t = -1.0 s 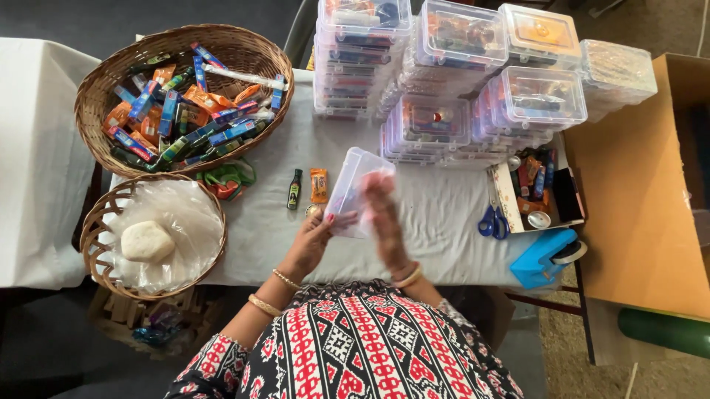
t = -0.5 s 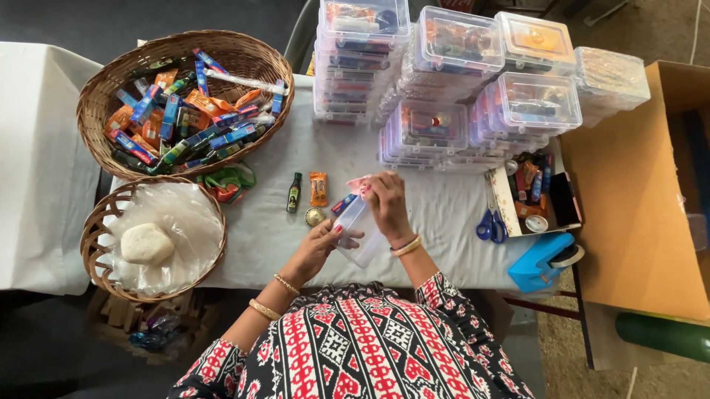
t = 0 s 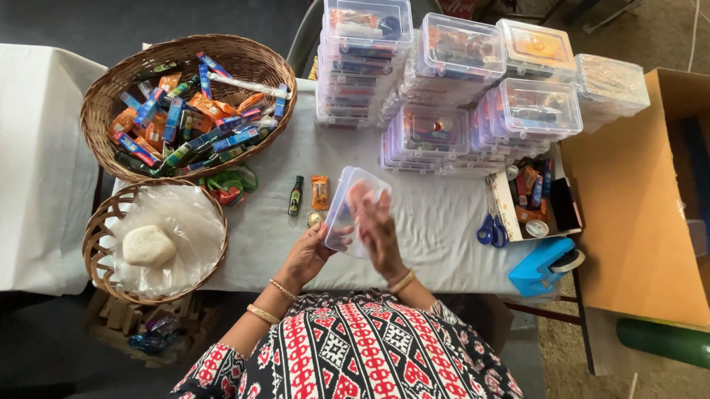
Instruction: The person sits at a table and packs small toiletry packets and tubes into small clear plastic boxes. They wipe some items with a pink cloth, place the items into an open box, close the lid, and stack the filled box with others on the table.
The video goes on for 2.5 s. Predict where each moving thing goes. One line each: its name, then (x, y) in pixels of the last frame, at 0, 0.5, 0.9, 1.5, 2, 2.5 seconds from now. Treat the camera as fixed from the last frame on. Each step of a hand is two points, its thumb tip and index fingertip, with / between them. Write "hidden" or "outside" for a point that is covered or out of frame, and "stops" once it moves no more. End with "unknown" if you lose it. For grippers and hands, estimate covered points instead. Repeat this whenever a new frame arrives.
empty clear plastic box: (355, 212) (366, 218) (374, 237) (358, 244) (381, 240) (440, 225)
pink cloth: (359, 195) (379, 206) (361, 206) (396, 238) (415, 227) (480, 231)
left hand: (323, 224)/(338, 218) (340, 240)/(352, 236) (344, 261)/(347, 262) (339, 272)/(337, 267) (349, 262)/(355, 248) (228, 248)/(229, 240)
right hand: (363, 226)/(359, 210) (391, 212)/(372, 200) (399, 210)/(370, 204) (403, 230)/(396, 226) (411, 232)/(416, 228) (471, 232)/(477, 231)

